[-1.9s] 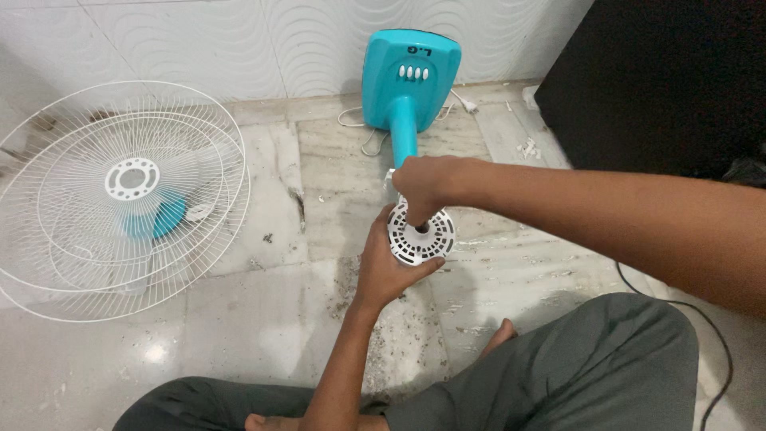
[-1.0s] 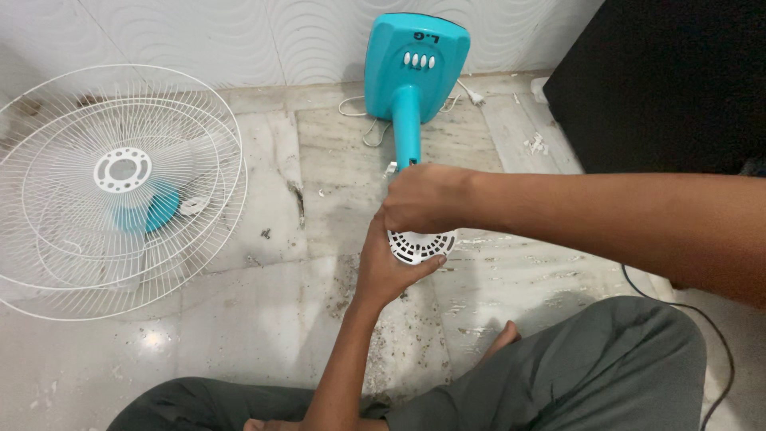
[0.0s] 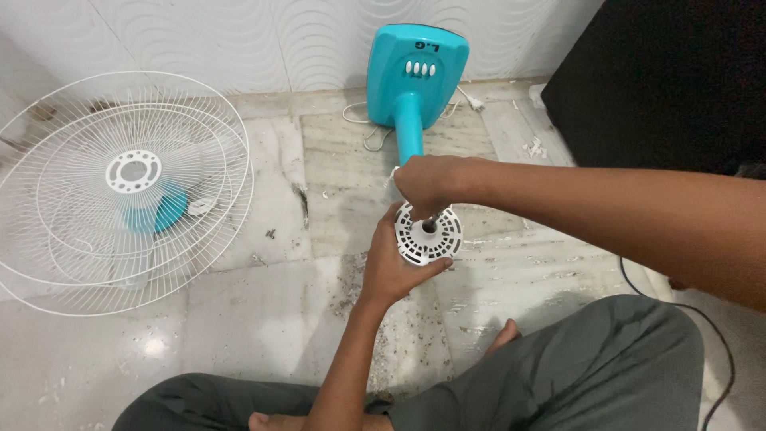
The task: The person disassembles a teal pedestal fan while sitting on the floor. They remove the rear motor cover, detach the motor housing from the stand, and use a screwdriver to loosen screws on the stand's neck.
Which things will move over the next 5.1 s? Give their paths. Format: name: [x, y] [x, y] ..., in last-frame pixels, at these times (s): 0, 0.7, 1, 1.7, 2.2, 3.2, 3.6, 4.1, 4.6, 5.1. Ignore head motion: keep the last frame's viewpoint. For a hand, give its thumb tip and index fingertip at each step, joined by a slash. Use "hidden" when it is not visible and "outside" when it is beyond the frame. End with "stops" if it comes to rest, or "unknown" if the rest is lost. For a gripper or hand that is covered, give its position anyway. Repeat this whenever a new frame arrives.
right hand: [422, 219]/[422, 195] [430, 226]/[434, 212] [434, 225]/[423, 217] [434, 218]/[443, 209] [428, 224]/[436, 220] [432, 228]/[438, 216] [428, 228]/[440, 219] [438, 220]/[449, 216] [431, 227]/[431, 215] [433, 226]/[422, 214]

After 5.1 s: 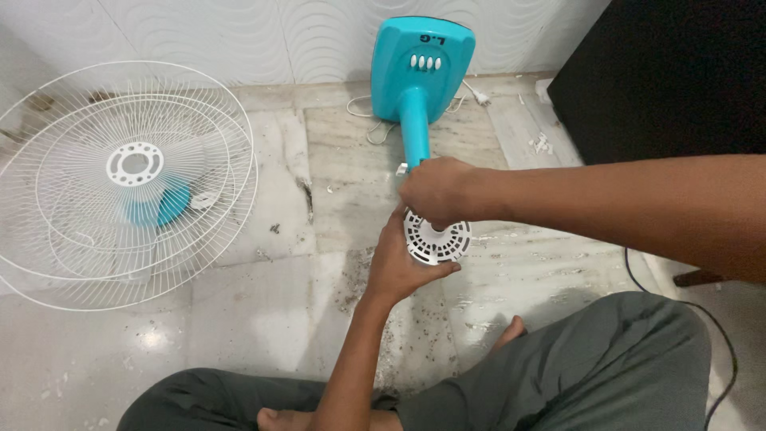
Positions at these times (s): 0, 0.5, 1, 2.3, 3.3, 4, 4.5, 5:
right hand: [443, 222]/[432, 209] [449, 226]/[455, 216] [439, 221]/[440, 211] [443, 225]/[438, 211] [439, 228]/[441, 216] [444, 212]/[454, 205] [441, 223]/[439, 212] [443, 227]/[434, 210]

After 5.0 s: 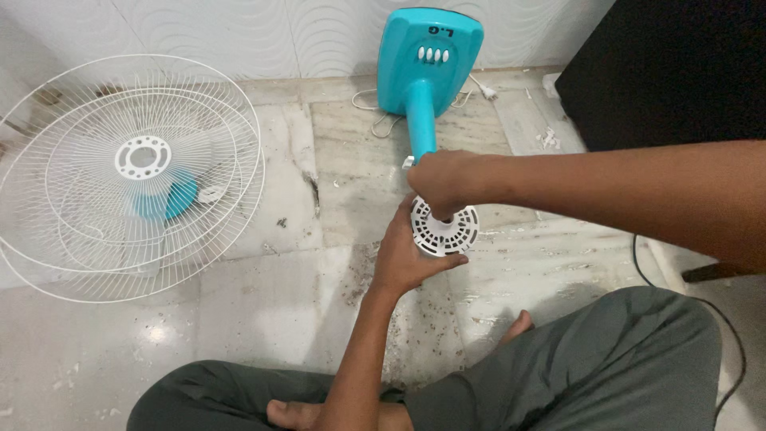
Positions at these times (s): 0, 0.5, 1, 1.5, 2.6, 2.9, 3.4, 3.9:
right hand: [449, 217]/[440, 201] [452, 210]/[457, 205] [452, 214]/[449, 199] [453, 201]/[459, 201] [454, 215]/[449, 209] [450, 207]/[454, 204] [436, 207]/[434, 203] [453, 216]/[458, 210]

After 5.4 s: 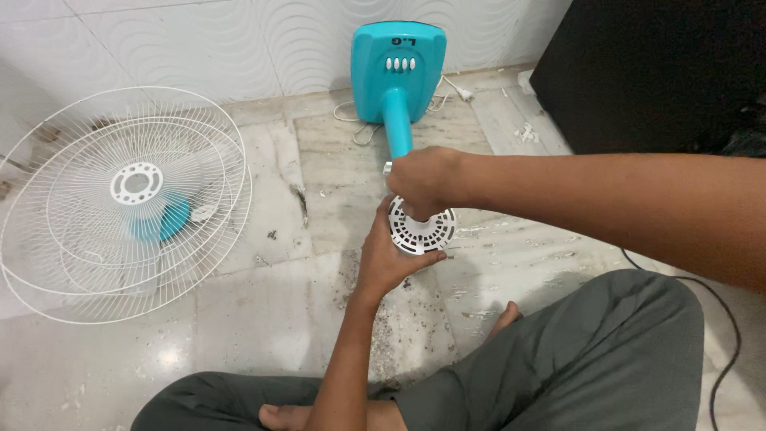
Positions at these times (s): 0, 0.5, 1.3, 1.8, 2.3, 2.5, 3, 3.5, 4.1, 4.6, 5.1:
teal fan stand with white motor housing: [397, 127] [393, 126] [398, 128] [396, 129] [397, 130] [397, 129] [407, 128] [410, 123] [409, 120] [413, 127] [415, 128]
left hand: [446, 257]/[393, 192] [444, 257]/[403, 201] [449, 259]/[399, 190] [449, 261]/[405, 198] [447, 262]/[400, 195] [447, 260]/[405, 196] [398, 221]/[401, 196] stops
right hand: [418, 207]/[421, 194] [425, 209]/[418, 196] [432, 212]/[424, 198] [422, 212]/[407, 204] [421, 214]/[424, 195] [413, 214]/[397, 208] [437, 248]/[430, 232] [435, 254]/[427, 238] [437, 257]/[427, 242] [437, 262]/[425, 246] [430, 251]/[431, 252]

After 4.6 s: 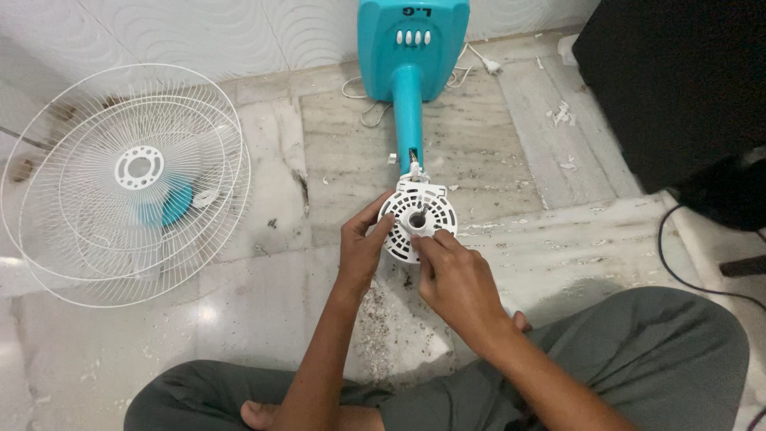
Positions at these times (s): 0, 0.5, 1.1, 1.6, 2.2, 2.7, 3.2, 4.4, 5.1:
teal fan stand with white motor housing: [408, 109] [409, 111] [408, 107] [414, 112] [424, 113] [427, 112] [427, 114] [401, 113] [389, 114]
left hand: [393, 217]/[395, 192] [395, 216]/[397, 193] [395, 214]/[394, 196] [400, 220]/[391, 202] [394, 222]/[393, 226] [389, 218]/[390, 211] [395, 218]/[388, 209] [262, 239]/[256, 233] [268, 232]/[258, 231]

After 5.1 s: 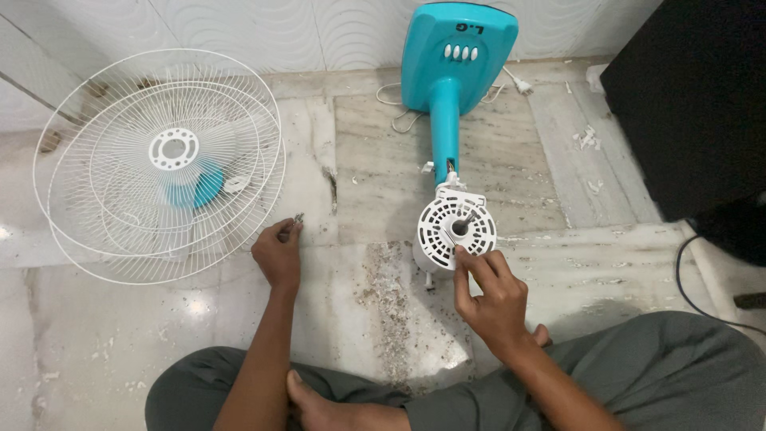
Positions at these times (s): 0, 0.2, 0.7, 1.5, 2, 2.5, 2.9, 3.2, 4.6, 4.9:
teal fan stand with white motor housing: [444, 121] [444, 121] [460, 117] [467, 115] [490, 116] [568, 149] [576, 171] [583, 172] [587, 167] [586, 165]
small yellow-handled screwdriver: [472, 274] [488, 259] [529, 223] [502, 192] [489, 178] [534, 205] [520, 228] [513, 225] [465, 236] [462, 236]
left hand: [300, 226]/[289, 224] [299, 227]/[287, 219] [430, 283]/[398, 223] [487, 258]/[440, 199] [481, 267]/[440, 192] [487, 271]/[445, 189] [457, 256]/[429, 179] [452, 250]/[425, 182] [463, 236]/[432, 178] [467, 235]/[420, 171]
right hand: [460, 263]/[458, 254] [460, 262]/[459, 251] [520, 229]/[527, 219] [478, 170]/[454, 176] [476, 173]/[463, 178] [517, 191]/[516, 200] [511, 205]/[509, 212] [500, 232]/[505, 219] [466, 252]/[466, 240] [464, 253]/[463, 243]

